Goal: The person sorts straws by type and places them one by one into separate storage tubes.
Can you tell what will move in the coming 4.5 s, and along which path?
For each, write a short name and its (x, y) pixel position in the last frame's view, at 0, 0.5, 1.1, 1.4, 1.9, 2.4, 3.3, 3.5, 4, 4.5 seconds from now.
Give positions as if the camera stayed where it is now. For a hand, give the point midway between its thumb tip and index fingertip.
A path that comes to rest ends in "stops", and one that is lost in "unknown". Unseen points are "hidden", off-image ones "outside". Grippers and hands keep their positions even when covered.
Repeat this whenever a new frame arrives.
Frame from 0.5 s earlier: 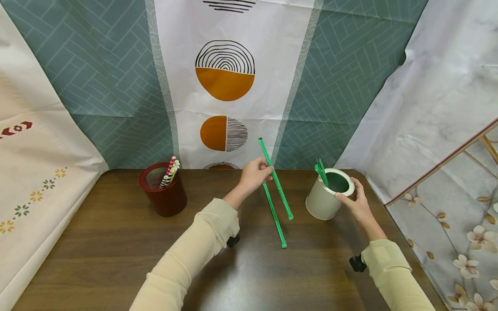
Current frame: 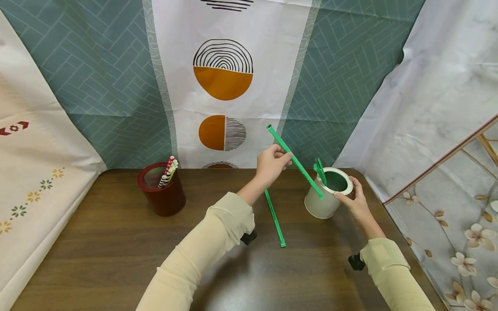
green wrapped straw: (296, 162) (306, 156) (312, 165) (315, 170) (321, 174) hidden hidden hidden hidden hidden
left hand: (288, 154) (298, 150) (303, 158) (305, 161) (316, 174) (299, 184) (276, 203) (274, 206) (272, 210) (268, 210)

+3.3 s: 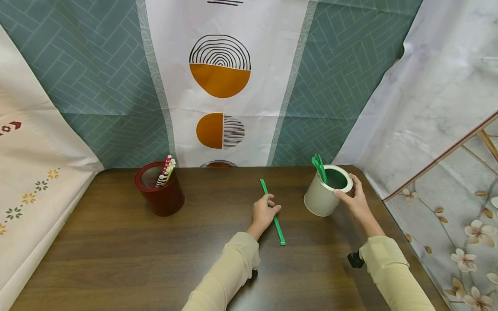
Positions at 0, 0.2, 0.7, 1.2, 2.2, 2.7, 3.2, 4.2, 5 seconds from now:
green wrapped straw: (273, 213) (273, 213) (272, 212) (270, 214) (274, 208) (279, 182) (283, 162) (297, 153) (314, 169)
left hand: (275, 202) (274, 205) (272, 208) (268, 208) (275, 205) (280, 190) (286, 169) (300, 157) (311, 168)

